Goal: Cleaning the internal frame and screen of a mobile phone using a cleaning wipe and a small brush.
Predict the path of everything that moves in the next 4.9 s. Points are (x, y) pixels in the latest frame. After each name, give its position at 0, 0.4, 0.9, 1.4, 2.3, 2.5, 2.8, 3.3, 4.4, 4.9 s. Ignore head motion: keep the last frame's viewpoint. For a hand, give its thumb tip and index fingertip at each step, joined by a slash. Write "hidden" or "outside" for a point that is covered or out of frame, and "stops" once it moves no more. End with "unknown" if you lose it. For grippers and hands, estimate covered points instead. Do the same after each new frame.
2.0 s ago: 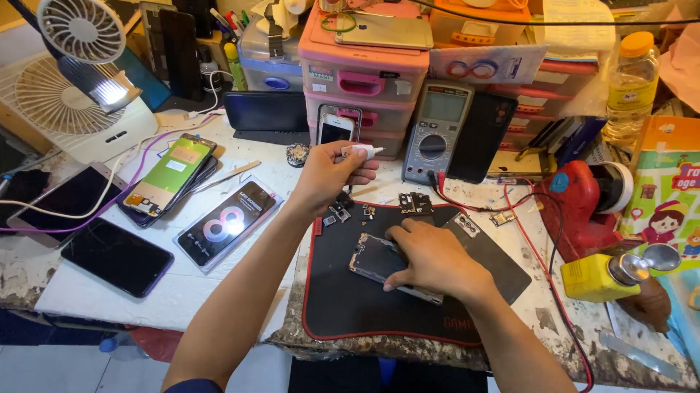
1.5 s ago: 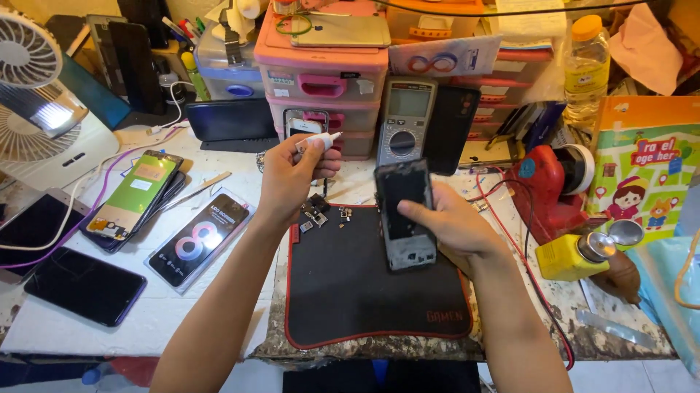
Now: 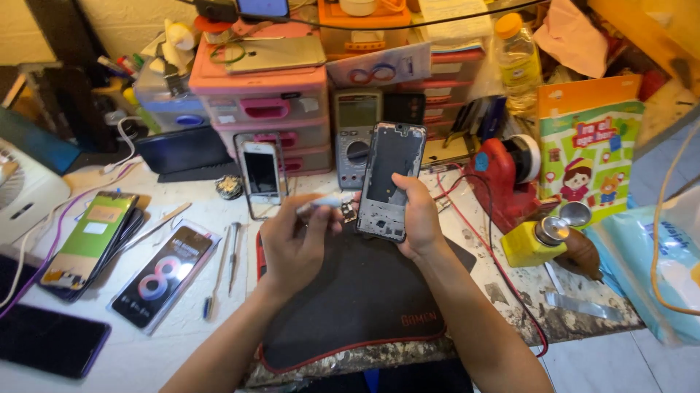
gray phone frame: (390, 181) (365, 237) (371, 270) (369, 279) (360, 303) (346, 308) (346, 302) stops
small white glue tube: (322, 204) (290, 187) (284, 200) (281, 196) (277, 189) (289, 196) (299, 206) (334, 237) (336, 246) (336, 247)
left hand: (324, 209)/(331, 205) (291, 184)/(299, 189) (289, 199)/(293, 202) (286, 197)/(288, 201) (280, 191)/(286, 191) (292, 198)/(296, 198) (300, 208)/(305, 206) (335, 241)/(333, 242) (336, 247)/(333, 255) (336, 247)/(332, 257)
right hand: (394, 181)/(372, 171) (374, 240)/(368, 240) (370, 280)/(365, 272) (375, 315)/(353, 298) (321, 284)/(355, 259) (316, 281)/(349, 262) (334, 287)/(359, 242) (356, 277)/(358, 247) stops

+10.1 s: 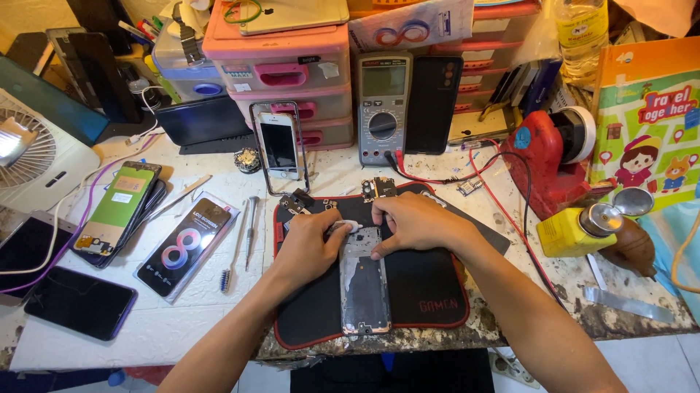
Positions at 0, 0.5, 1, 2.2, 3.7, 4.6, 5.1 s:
small white glue tube: (347, 225) (345, 225) (344, 224) (338, 224) (329, 223) stops
left hand: (345, 225)/(342, 235) (344, 224)/(340, 235) (343, 224)/(337, 234) (337, 222)/(333, 233) (330, 222)/(323, 234) (326, 222)/(322, 234) (334, 225)/(326, 236)

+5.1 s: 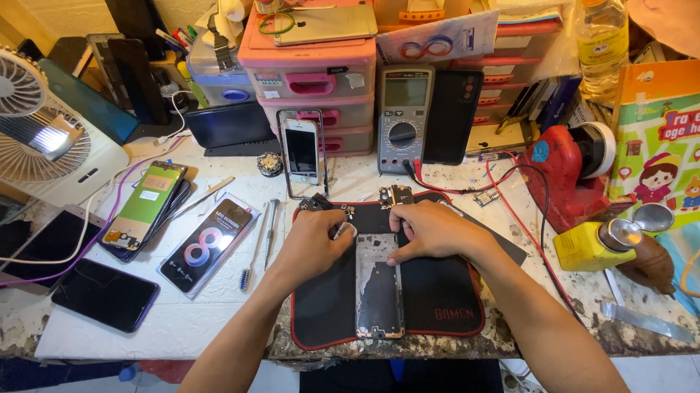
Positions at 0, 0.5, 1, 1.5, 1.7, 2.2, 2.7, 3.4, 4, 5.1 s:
gray phone frame: (378, 284) (378, 285) (372, 291) (368, 286) (372, 282) (365, 277) stops
small white glue tube: (346, 229) (302, 183) (297, 182) (323, 199) (343, 217) (364, 232) (370, 234) (373, 233) stops
left hand: (351, 229)/(343, 240) (299, 181)/(301, 188) (298, 178)/(291, 198) (328, 200)/(331, 204) (344, 221)/(345, 224) (362, 236)/(367, 236) (373, 234)/(374, 236) (376, 234)/(376, 236) (376, 233)/(377, 236) (374, 238)/(370, 244)
right hand: (393, 265)/(398, 234) (383, 242)/(375, 229) (377, 288)/(347, 280) (418, 292)/(368, 226) (420, 286)/(381, 229) (408, 287)/(386, 230) (411, 284)/(395, 237) (412, 279)/(401, 239) stops

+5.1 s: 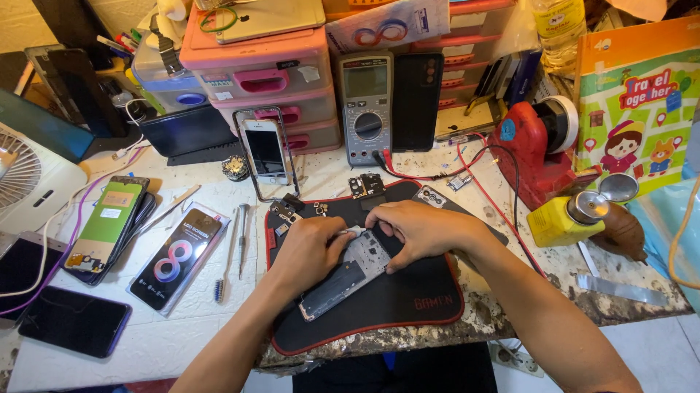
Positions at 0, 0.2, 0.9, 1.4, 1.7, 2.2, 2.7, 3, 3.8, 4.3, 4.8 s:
small white glue tube: (351, 233) (352, 233) (351, 234) (350, 237) (349, 237) (344, 240) (342, 241) (342, 241) (339, 244) stops
left hand: (348, 234)/(345, 240) (348, 235)/(346, 242) (348, 237)/(343, 247) (346, 240)/(339, 252) (345, 242)/(336, 254) (343, 243)/(333, 255) (341, 245)/(331, 258) (341, 246)/(329, 259) (336, 246)/(327, 261) (334, 246)/(327, 260) (337, 243)/(330, 254)

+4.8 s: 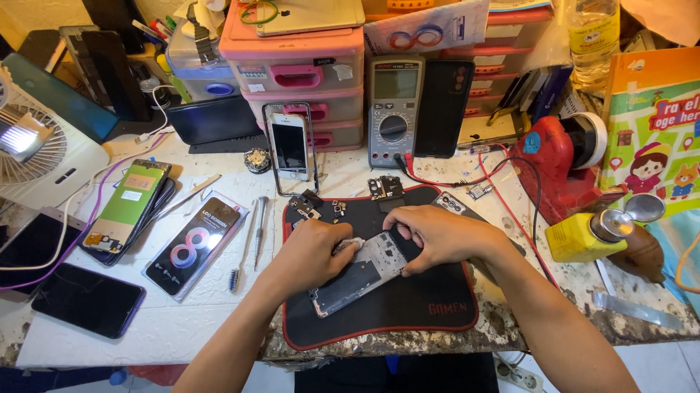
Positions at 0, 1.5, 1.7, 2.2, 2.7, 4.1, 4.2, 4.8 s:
right hand: (406, 274)/(390, 232) (402, 287)/(389, 233) stops

